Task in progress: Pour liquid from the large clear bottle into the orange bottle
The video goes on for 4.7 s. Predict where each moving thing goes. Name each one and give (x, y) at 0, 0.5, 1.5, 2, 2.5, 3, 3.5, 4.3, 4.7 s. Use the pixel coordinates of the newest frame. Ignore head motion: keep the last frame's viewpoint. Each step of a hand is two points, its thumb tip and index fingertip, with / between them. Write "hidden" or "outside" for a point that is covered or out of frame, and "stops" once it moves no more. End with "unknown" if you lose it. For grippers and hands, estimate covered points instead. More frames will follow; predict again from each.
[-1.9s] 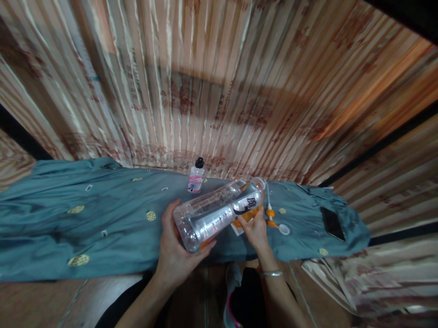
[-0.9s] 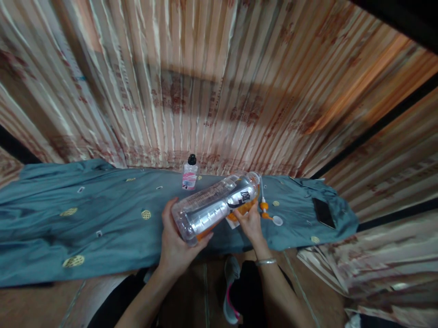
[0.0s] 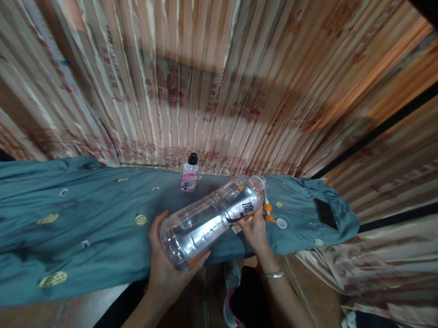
large clear plastic bottle: (209, 220) (211, 219) (215, 212) (212, 214) (207, 214) (208, 213) (208, 212) (212, 214) (211, 213)
left hand: (203, 245)/(165, 213) (204, 246)/(166, 213) (205, 235)/(173, 203) (203, 239)/(168, 206) (199, 239)/(165, 204) (199, 238)/(165, 201) (197, 236)/(164, 199) (200, 240)/(168, 203) (198, 239)/(170, 203)

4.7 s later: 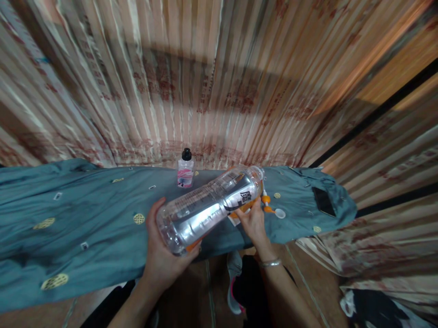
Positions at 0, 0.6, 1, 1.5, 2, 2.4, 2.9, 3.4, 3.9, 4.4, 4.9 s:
left hand: (195, 234)/(164, 200) (195, 234)/(161, 200) (197, 235)/(162, 200) (198, 234)/(160, 197) (198, 233)/(157, 195) (198, 231)/(156, 194) stops

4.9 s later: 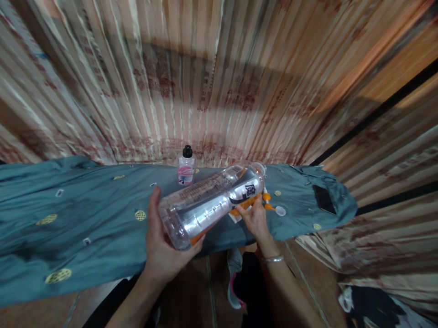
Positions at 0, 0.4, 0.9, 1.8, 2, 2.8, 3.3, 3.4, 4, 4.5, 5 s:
left hand: (203, 228)/(156, 188) (202, 229)/(160, 192) (201, 229)/(166, 197) stops

